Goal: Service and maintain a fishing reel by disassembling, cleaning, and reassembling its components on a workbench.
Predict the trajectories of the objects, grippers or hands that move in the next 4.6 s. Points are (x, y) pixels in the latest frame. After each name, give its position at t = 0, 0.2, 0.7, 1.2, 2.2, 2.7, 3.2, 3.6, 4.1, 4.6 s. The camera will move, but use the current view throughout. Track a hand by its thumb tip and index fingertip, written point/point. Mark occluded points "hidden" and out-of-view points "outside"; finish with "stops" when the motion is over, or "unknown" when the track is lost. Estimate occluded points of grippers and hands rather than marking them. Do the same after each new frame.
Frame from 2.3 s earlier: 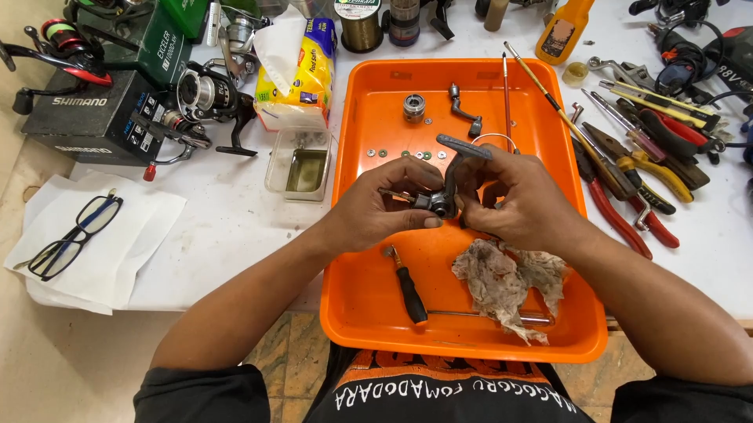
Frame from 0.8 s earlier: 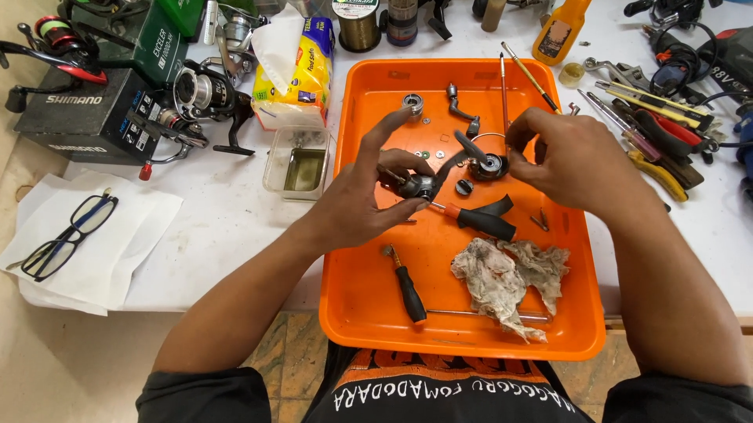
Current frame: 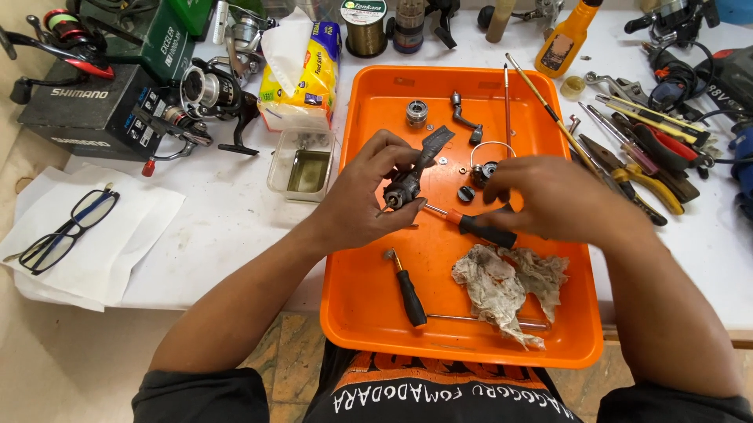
grey fishing reel body: (406, 186) (402, 186) (362, 148) (372, 153) (372, 153) (368, 167) (390, 193) (405, 205) (407, 166) (382, 148)
large orange and black screwdriver: (461, 221) (459, 221) (504, 144) (474, 166) (465, 178) (461, 222) (467, 228) (431, 210) stops
left hand: (423, 204)/(426, 163) (425, 195)/(422, 164) (398, 159)/(366, 130) (406, 165)/(374, 140) (405, 161)/(382, 131) (378, 134)/(379, 128) (400, 145)/(408, 134) (405, 145)/(422, 154) (420, 189)/(421, 147) (403, 164)/(393, 137)
right hand: (483, 223)/(489, 202) (474, 242)/(481, 221) (529, 166)/(527, 139) (498, 183)/(495, 155) (481, 186)/(481, 196) (469, 233)/(484, 221) (460, 219)/(467, 195) (455, 215)/(451, 193) (464, 176)/(456, 166) (407, 197)/(399, 139)

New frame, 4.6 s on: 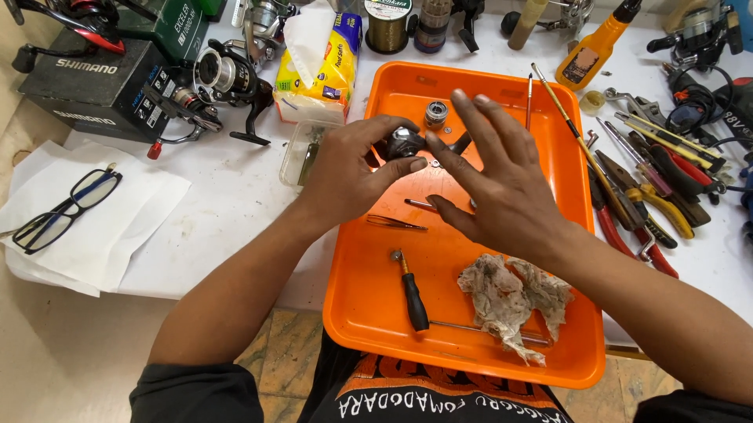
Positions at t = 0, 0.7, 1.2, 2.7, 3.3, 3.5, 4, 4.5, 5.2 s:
grey fishing reel body: (406, 143) (417, 151) (410, 157) (417, 179) (425, 197) (424, 202) (431, 203) (396, 176) (383, 161)
large orange and black screwdriver: (453, 211) (453, 211) (453, 211) (453, 211) (453, 211) (453, 211) (453, 211) (453, 211) (488, 175)
left hand: (428, 162)/(418, 134) (426, 171)/(425, 134) (425, 177)/(422, 139) (395, 131)/(440, 168) (412, 167)/(451, 173) (404, 182)/(456, 171) (432, 240)/(457, 157) (384, 126)/(435, 131) (359, 114)/(419, 115)
right hand: (425, 196)/(425, 136) (468, 155)/(536, 66) (436, 186)/(437, 142) (460, 134)/(454, 125) (463, 148)/(460, 137) (467, 151)/(463, 141) (471, 146)/(468, 135) (485, 208)/(494, 203) (511, 193)/(517, 174)

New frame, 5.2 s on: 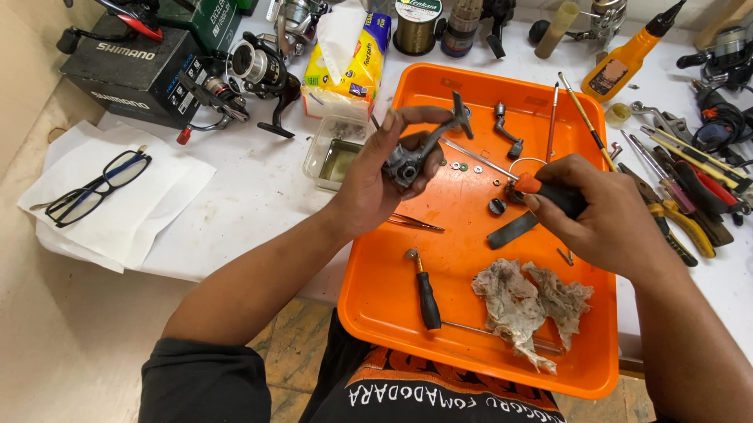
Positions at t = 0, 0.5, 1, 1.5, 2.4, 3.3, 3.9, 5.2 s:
grey fishing reel body: (409, 162) (400, 145) (406, 138) (403, 142) (399, 147) (410, 143) (405, 150) (404, 162)
large orange and black screwdriver: (522, 181) (505, 199) (498, 202) (496, 200) (487, 207) (530, 193) (520, 193) (523, 194)
left hand: (390, 115)/(448, 119) (371, 97)/(427, 93) (427, 132)/(431, 135) (433, 133)/(409, 159) (426, 135)/(403, 165) (395, 119)/(430, 132) (444, 160)/(450, 145) (418, 180)/(464, 151)
right hand: (533, 203)/(540, 184) (521, 221)/(515, 191) (515, 220)/(506, 192) (502, 222)/(495, 190) (491, 227)/(486, 200) (521, 214)/(521, 183) (513, 213)/(509, 192) (506, 200)/(516, 201)

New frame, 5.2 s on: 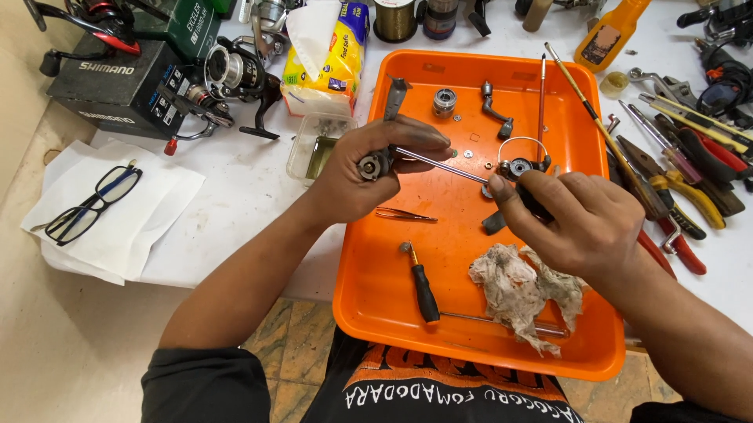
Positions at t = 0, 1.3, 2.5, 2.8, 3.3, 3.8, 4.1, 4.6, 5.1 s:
grey fishing reel body: (379, 157) (376, 143) (367, 143) (363, 145) (364, 145) (355, 142) (350, 142) (362, 150) (385, 183)
large orange and black screwdriver: (488, 183) (467, 200) (460, 208) (457, 210) (457, 197) (452, 193) (452, 198) (492, 187) (521, 163)
left hand: (396, 174)/(437, 140) (411, 149)/(413, 144) (388, 146)/(394, 150) (384, 148)/(391, 149) (381, 146)/(386, 141) (375, 147)/(376, 141) (371, 142)/(375, 140) (368, 142)/(384, 139) (377, 154)/(429, 165)
right hand: (487, 188)/(497, 188) (477, 219)/(470, 192) (469, 231)/(466, 203) (463, 225)/(460, 219) (473, 219)/(471, 193) (471, 215)/(463, 186) (459, 208)/(463, 216) (504, 201)/(502, 180) (528, 175)/(530, 150)

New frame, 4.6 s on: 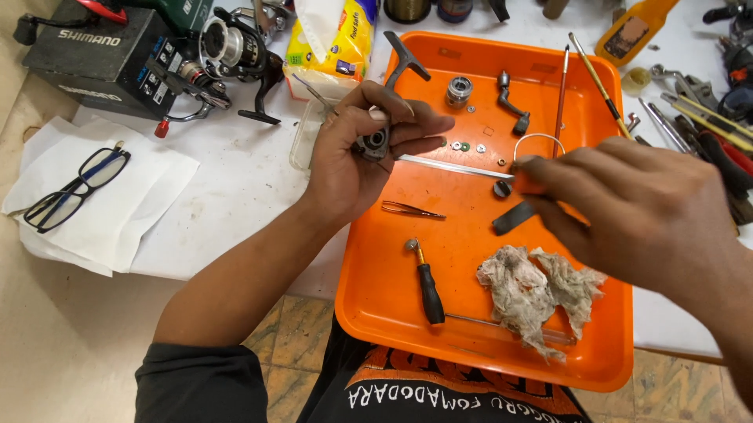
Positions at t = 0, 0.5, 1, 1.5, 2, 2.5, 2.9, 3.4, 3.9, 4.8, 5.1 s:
grey fishing reel body: (374, 132) (404, 170) (433, 204) (439, 211) (420, 168) (416, 163) (417, 157) (407, 141) (427, 165) (390, 145) (389, 146)
large orange and black screwdriver: (518, 179) (542, 152) (542, 186) (530, 176) (508, 184) (503, 188) stops
thin pink-handled screwdriver: (687, 139) (687, 139) (687, 139) (687, 139) (687, 139) (687, 139) (687, 139) (687, 139) (623, 164) (507, 210) (486, 214)
left hand: (380, 122)/(399, 119) (397, 137)/(455, 151) (414, 179)/(502, 189) (417, 187)/(500, 198) (409, 122)/(471, 146) (409, 125)/(458, 143) (406, 113)/(454, 137) (406, 96)/(434, 126) (420, 129)/(469, 159) (411, 138)/(428, 129) (414, 140)/(431, 137)
right hand: (525, 193)/(524, 171) (544, 164)/(548, 138) (521, 190)/(519, 170) (517, 194)/(532, 178) (512, 200)/(508, 168) (595, 141)/(606, 136) (666, 123)/(665, 120) (722, 138)/(729, 141) (695, 158)/(712, 156) (517, 224)/(503, 221) (494, 221)/(490, 234)

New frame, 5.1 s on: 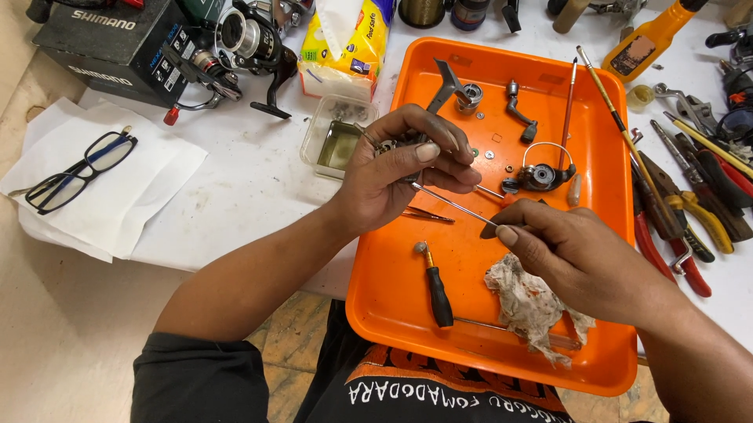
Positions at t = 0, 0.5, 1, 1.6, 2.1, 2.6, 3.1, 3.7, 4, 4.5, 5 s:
grey fishing reel body: (408, 153) (414, 160) (403, 152) (406, 139) (383, 118) (419, 141) (424, 155) (412, 152) (438, 168) (451, 159) (444, 150)
thin pink-handled screwdriver: (494, 224) (494, 229) (479, 209) (490, 208) (510, 203) (501, 235) (498, 241) stops
small black screwdriver with gold collar: (438, 290) (438, 290) (438, 290) (438, 290) (438, 290) (438, 290) (432, 286) (485, 229) (510, 203) (505, 193) (496, 197)
left hand: (433, 149)/(450, 147) (447, 163)/(464, 170) (430, 162)/(453, 159) (430, 150)/(448, 144) (413, 126)/(422, 117) (445, 149)/(459, 145) (424, 137)/(469, 131) (406, 121)/(449, 135) (439, 144)/(478, 159) (437, 167)/(482, 156) (430, 138)/(480, 121)
right hand: (502, 232)/(496, 245) (500, 237)/(475, 218) (488, 228)/(460, 190) (490, 203)/(448, 182) (510, 214)/(513, 199) (501, 241)/(524, 243) (432, 301)/(465, 306) (501, 253)/(508, 248) (526, 222)/(531, 198) (519, 212)/(524, 187) (513, 211)/(513, 188)

